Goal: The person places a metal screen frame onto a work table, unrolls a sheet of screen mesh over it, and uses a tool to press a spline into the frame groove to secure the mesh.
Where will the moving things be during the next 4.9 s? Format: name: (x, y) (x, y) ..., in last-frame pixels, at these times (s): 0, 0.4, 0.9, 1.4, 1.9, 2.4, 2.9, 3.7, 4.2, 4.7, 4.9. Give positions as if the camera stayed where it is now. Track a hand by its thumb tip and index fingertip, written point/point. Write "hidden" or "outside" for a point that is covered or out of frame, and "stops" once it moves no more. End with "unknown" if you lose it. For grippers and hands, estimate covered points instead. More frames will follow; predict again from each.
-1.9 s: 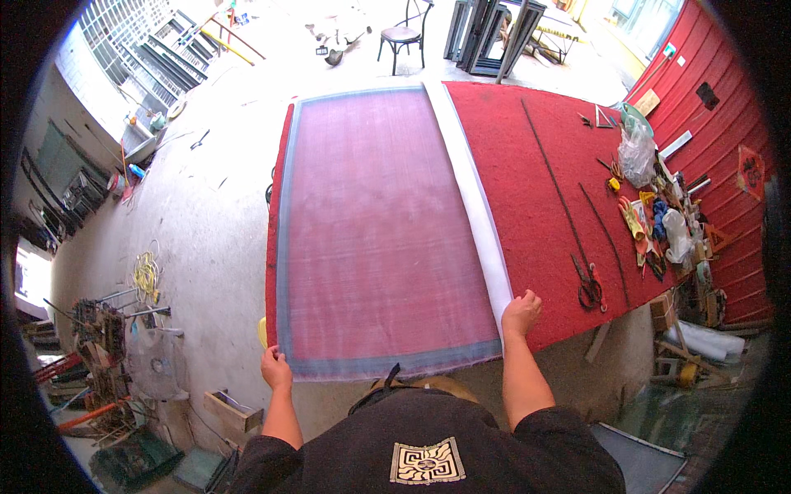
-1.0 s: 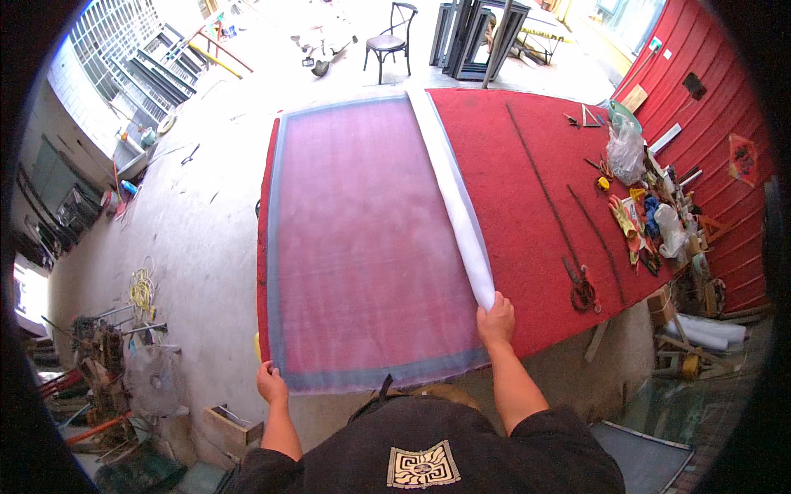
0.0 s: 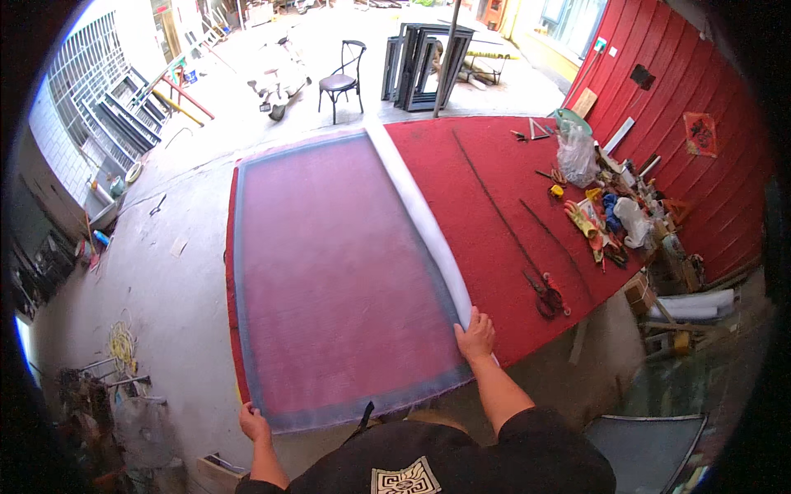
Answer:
translucent white screen mesh with roll: (346, 272) (355, 268) (363, 268) (363, 269) (365, 271) (369, 304) (363, 312) (362, 284) (360, 263) (356, 271) (372, 289)
left hand: (256, 413)/(250, 406) (258, 411)/(251, 404) (261, 409)/(254, 402) (257, 411)/(250, 405) (256, 412)/(250, 406) (255, 411)/(248, 406) (265, 420)/(254, 416) (273, 419)/(261, 415) (274, 419)/(262, 416) (272, 417)/(247, 413) (270, 418)/(234, 417)
right hand: (461, 325)/(474, 308) (489, 313)/(503, 311) (508, 306)/(518, 301) (500, 316)/(514, 302) (515, 315)/(531, 295) (517, 316)/(537, 300) (506, 352)/(504, 362) (508, 349)/(507, 354) (510, 346)/(507, 354) (522, 358)/(512, 370) (526, 374)/(521, 385)

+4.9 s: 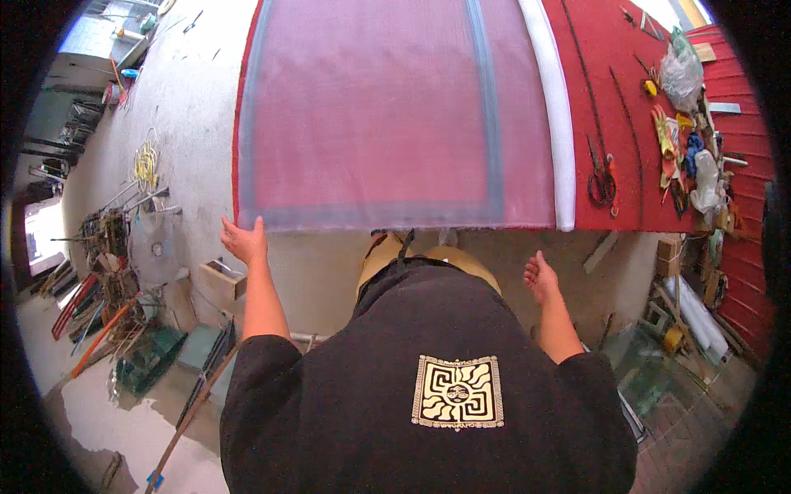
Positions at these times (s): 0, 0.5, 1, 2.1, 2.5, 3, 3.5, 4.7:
short black rubber spline: (633, 130) (633, 130) (633, 130) (528, 122) (480, 124) (365, 143) (359, 161) (370, 160)
red-handled spline roller: (612, 183) (612, 183) (612, 183) (612, 183) (612, 183) (603, 174) (607, 175) (574, 179)
left hand: (258, 219)/(223, 217) (268, 219)/(238, 209) (292, 216)/(262, 203) (516, 212)/(508, 199) (531, 208)/(527, 206) (457, 192)/(448, 192) (448, 197)/(440, 198) (453, 195)/(443, 196)
right hand: (540, 251)/(530, 260) (561, 276)/(554, 284) (593, 234)/(598, 235) (593, 179)/(591, 170) (555, 220)/(551, 207) (609, 177)/(614, 173) (610, 173)/(612, 170) (573, 166)/(559, 164)

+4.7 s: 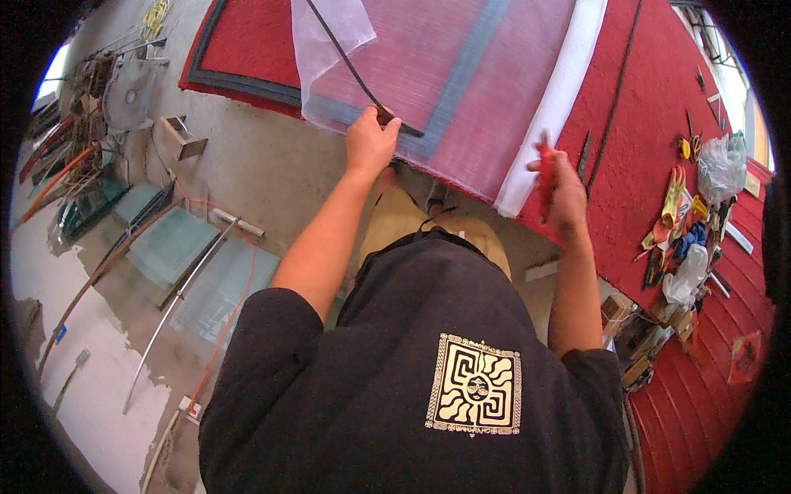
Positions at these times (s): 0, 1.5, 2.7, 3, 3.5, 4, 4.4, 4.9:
short black rubber spline: (342, 56) (370, 64) (368, 62) (365, 67) (355, 71) (357, 71) (353, 71) (350, 70)
red-handled spline roller: (545, 173) (436, 136) (483, 172) (468, 163) (443, 144) (432, 137) (427, 135) (427, 133)
left hand: (398, 119)/(387, 116) (401, 118)/(390, 116) (391, 124)/(387, 119) (392, 121)/(387, 116) (395, 121)/(388, 118) (394, 121)/(389, 117) (394, 120)/(389, 116) (386, 126)/(359, 101)
right hand: (551, 158)/(538, 148) (447, 144)/(452, 143) (485, 184)/(496, 178) (469, 172)/(482, 169) (447, 151)/(463, 152) (444, 143)/(448, 144) stops

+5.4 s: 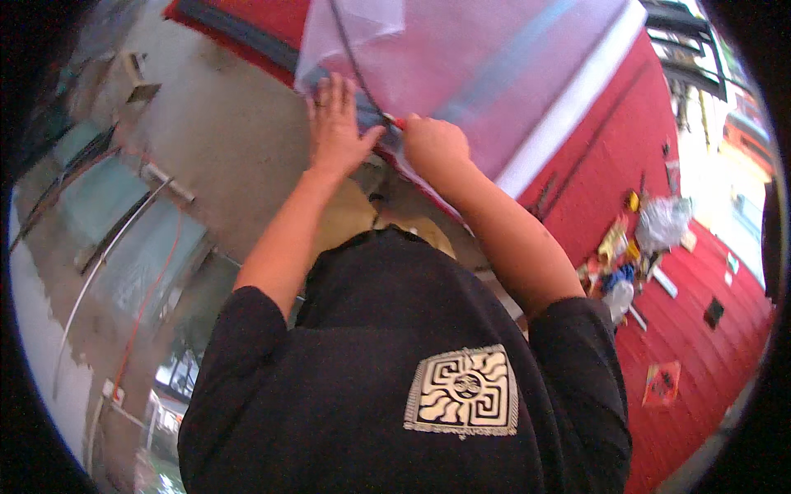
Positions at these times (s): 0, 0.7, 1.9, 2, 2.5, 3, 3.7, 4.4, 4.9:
short black rubber spline: (349, 52) (317, 30) (312, 39) (298, 36) stops
red-handled spline roller: (402, 125) (392, 123) (386, 120) stops
right hand: (414, 133)/(417, 133) (404, 137)/(407, 132) (398, 136)/(401, 127) (395, 136)/(398, 126) (407, 145)/(409, 136) (400, 143)/(403, 134) (397, 141)/(399, 132) stops

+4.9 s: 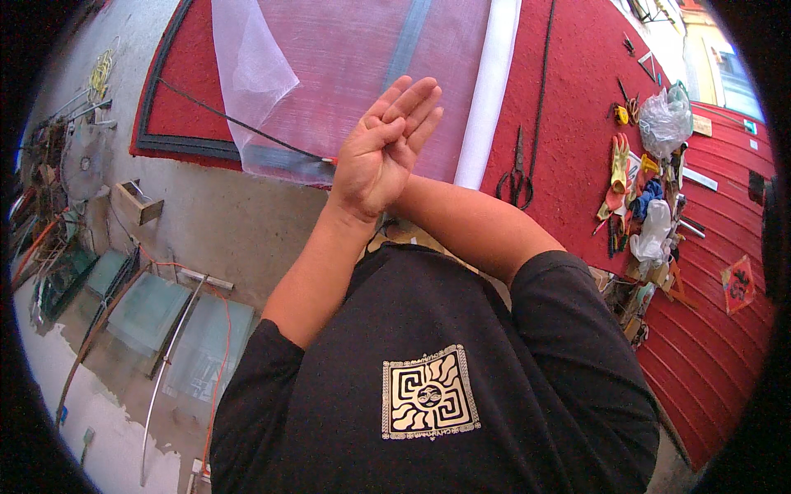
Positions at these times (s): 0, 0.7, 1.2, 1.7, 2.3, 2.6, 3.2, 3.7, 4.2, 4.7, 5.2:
red-handled spline roller: (334, 162) (402, 162) (459, 164) (468, 182) (477, 197) (486, 203) (553, 201) (556, 193) (562, 188) (562, 189) (561, 198)
left hand: (403, 121)/(405, 77) (421, 148)/(424, 84) (483, 197)/(483, 136) (471, 198)/(465, 197) (453, 167)/(467, 138) (456, 153)/(471, 143) (433, 163)/(441, 166) (336, 218)/(355, 229) (272, 271)/(270, 268) (278, 260)/(276, 257) (313, 253)/(309, 255)
right hand: (352, 177)/(351, 167) (386, 164)/(384, 151) (457, 178)/(467, 172) (467, 195)/(475, 189) (476, 207)/(482, 203) (483, 211)/(489, 207) (549, 206)/(558, 201) (552, 195)/(561, 191) (555, 191)/(566, 188) (555, 193)/(566, 190) (558, 202)/(569, 197)

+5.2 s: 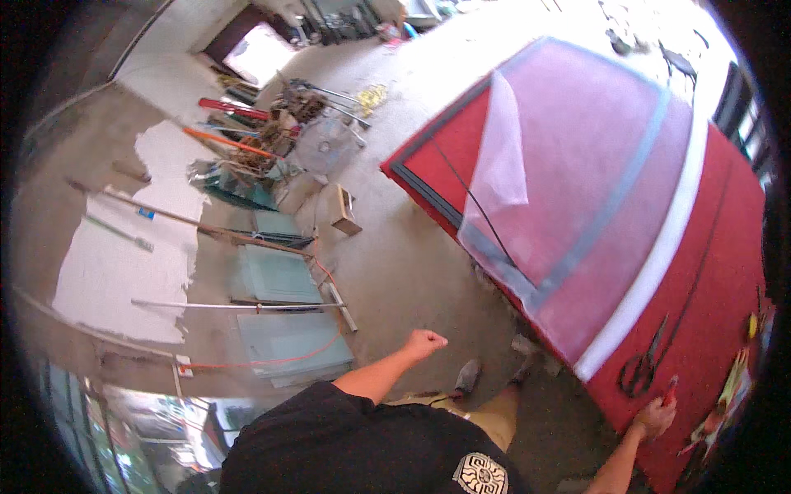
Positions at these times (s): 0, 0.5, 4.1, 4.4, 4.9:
red-handled spline roller: (669, 396) (663, 392) (558, 345) (573, 357) (561, 335)
right hand: (664, 400)/(675, 397) (659, 398)/(668, 396) (558, 352)/(560, 346) (570, 363)/(573, 355) (558, 340)/(561, 337)

